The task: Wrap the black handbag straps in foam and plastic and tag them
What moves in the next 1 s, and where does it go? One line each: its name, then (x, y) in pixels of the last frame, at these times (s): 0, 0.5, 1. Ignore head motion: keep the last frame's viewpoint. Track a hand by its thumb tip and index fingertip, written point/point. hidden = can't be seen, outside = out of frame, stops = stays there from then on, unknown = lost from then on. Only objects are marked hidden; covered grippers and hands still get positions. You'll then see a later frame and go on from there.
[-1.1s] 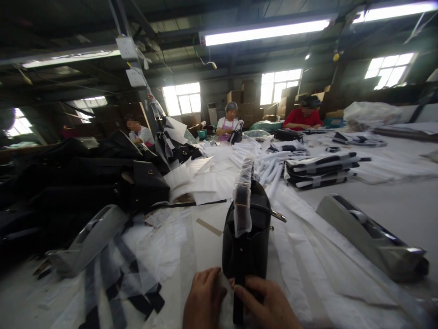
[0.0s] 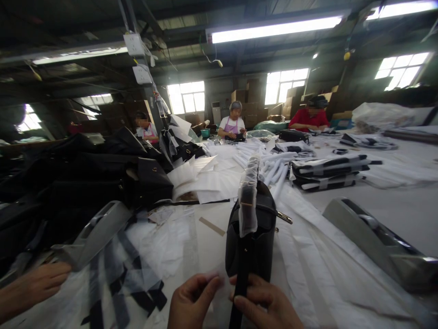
small clear plastic wrap piece: (220, 291) (223, 304) (226, 319)
right hand: (235, 299)/(230, 312) (239, 288)/(233, 298) (231, 293)/(225, 298)

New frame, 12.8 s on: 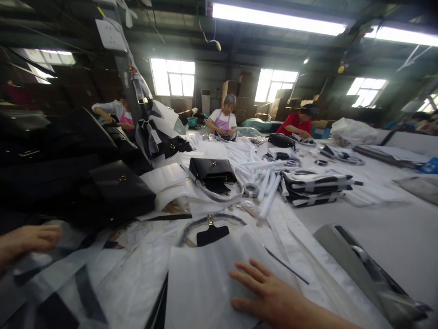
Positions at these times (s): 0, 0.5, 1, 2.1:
white foam sheet: (216, 281) (216, 284) (228, 271) (222, 275)
left hand: (64, 260)/(91, 259) (186, 284)/(188, 265) unknown
right hand: (251, 312)/(233, 303) outside/(233, 316) (256, 327)/(232, 310) (232, 299)/(228, 287)

